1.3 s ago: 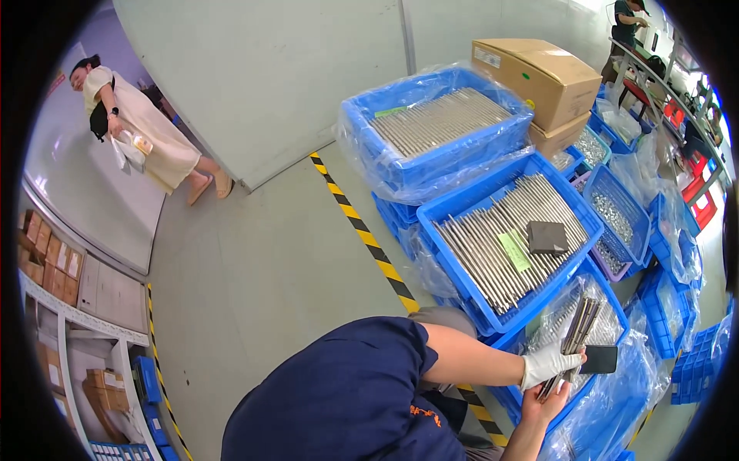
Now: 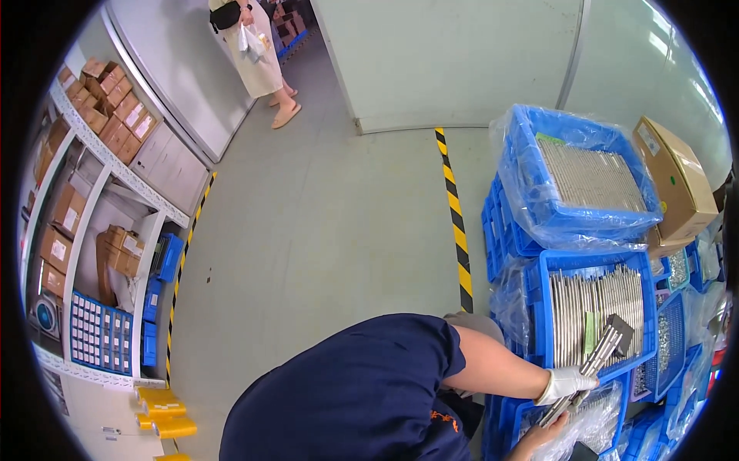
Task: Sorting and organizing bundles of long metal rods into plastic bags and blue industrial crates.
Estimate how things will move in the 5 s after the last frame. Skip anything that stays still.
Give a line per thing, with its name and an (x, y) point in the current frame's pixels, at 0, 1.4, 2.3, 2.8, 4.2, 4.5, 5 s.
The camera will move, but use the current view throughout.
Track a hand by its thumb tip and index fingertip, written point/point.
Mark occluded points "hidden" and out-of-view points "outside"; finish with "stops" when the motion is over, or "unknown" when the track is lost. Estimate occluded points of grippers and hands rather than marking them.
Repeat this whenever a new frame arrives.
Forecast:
bundle of long metal rods: (583, 375) (584, 379) (545, 133) (540, 138) (566, 170) hidden hidden
left hand: (596, 381)/(589, 388) (601, 382)/(592, 392) (546, 139)/(546, 132) (541, 137)/(542, 135) (557, 167)/(569, 178) (567, 179)/(567, 177) (564, 125)/(563, 127)
right hand: (557, 412)/(560, 408) outside outside outside outside stops

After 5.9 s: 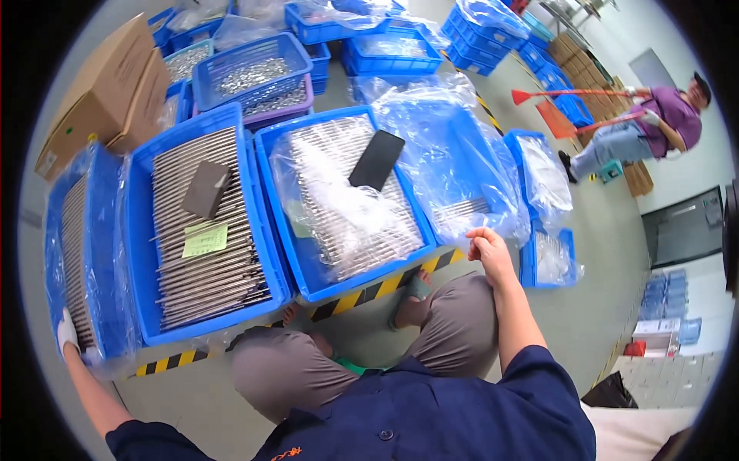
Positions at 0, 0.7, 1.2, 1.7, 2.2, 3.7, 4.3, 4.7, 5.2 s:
left hand: (63, 307)/(66, 319) (64, 200)/(72, 173) (415, 244)/(421, 238) (381, 210)/(381, 203) (370, 205)/(371, 200) (400, 219)/(402, 215) (389, 221)/(392, 216) (392, 223)/(394, 218) (382, 223)/(382, 220)
right hand: (475, 238)/(468, 236) (491, 249)/(486, 245) (511, 306)/(506, 300) (494, 323)/(488, 321) (502, 301)/(499, 298) (504, 314)/(502, 307) (494, 279)/(486, 275) (503, 288)/(498, 283) (501, 313)/(498, 306)

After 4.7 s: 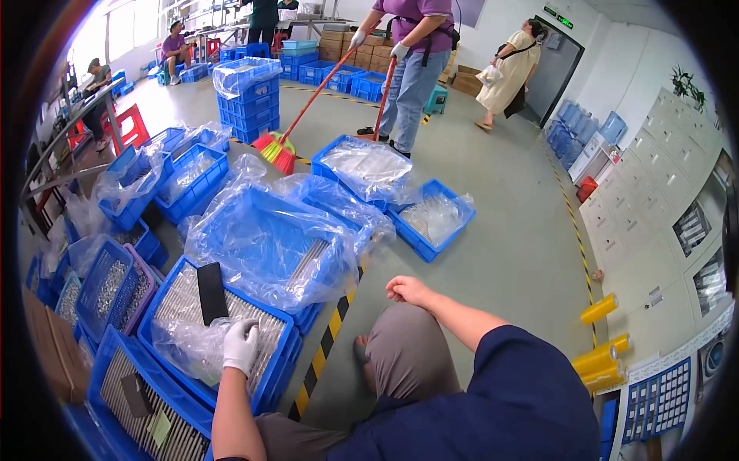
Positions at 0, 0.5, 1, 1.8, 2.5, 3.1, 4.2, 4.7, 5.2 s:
bundle of long metal rods: (308, 259) (308, 259) (308, 259) (306, 268) (303, 267) (268, 256) (260, 325) (254, 337) (225, 345)
left hand: (254, 328)/(255, 322) (248, 334)/(249, 330) (282, 264)/(280, 259) (294, 281)/(291, 278) (291, 273)/(291, 275) (254, 260)/(253, 263) (226, 359)/(241, 352) (278, 361)/(284, 362) (242, 364)/(250, 371)
right hand: (394, 289)/(386, 289) (411, 308)/(404, 306) (351, 314)/(339, 313) (356, 319)/(343, 322) (353, 317)/(340, 322) (328, 321)/(319, 322) (248, 306)/(247, 308) (259, 290)/(255, 304) (267, 349)/(252, 350)

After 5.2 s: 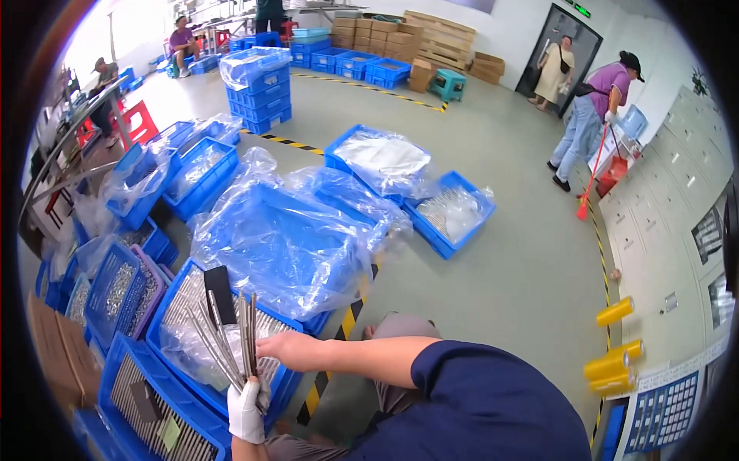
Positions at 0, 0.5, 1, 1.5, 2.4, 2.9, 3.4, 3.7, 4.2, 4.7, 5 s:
left hand: (251, 375)/(260, 381) (257, 378)/(260, 376) (248, 377)/(248, 376) (243, 376)/(243, 371) (247, 378)/(247, 375) (253, 378)/(251, 372) (249, 381)/(248, 375) (251, 377)/(250, 372) (255, 378)/(254, 370) (246, 379)/(248, 370) (251, 382)/(255, 372)
right hand: (278, 357)/(262, 358) (283, 362)/(270, 363) (278, 358)/(258, 356) (268, 355)/(256, 345) (266, 297)/(253, 293) (266, 305)/(258, 287) (273, 321)/(261, 314) (260, 371)/(252, 363) (259, 367)/(255, 364) (270, 382)/(275, 388) (272, 387)/(278, 394)

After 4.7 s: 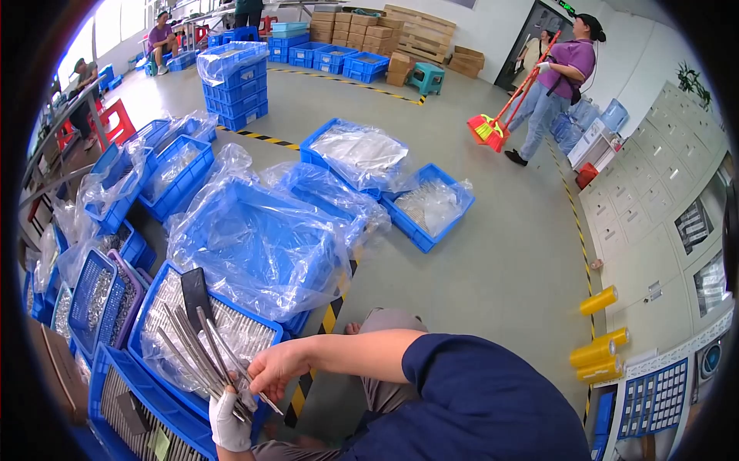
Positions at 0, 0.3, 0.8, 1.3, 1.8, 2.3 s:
bundle of long metal rods: (212, 362) (212, 364) (189, 375) (218, 370) (225, 369) (225, 363)
left hand: (227, 386)/(228, 376) (232, 388)/(235, 378) (203, 387)/(204, 376) (250, 388)/(248, 380) (254, 388)/(250, 378) (247, 380)/(250, 374)
right hand: (251, 388)/(257, 393) (254, 393)/(261, 399) (276, 416)/(279, 419) (255, 289)/(246, 294) (255, 343)/(249, 339) (250, 362)/(247, 362)

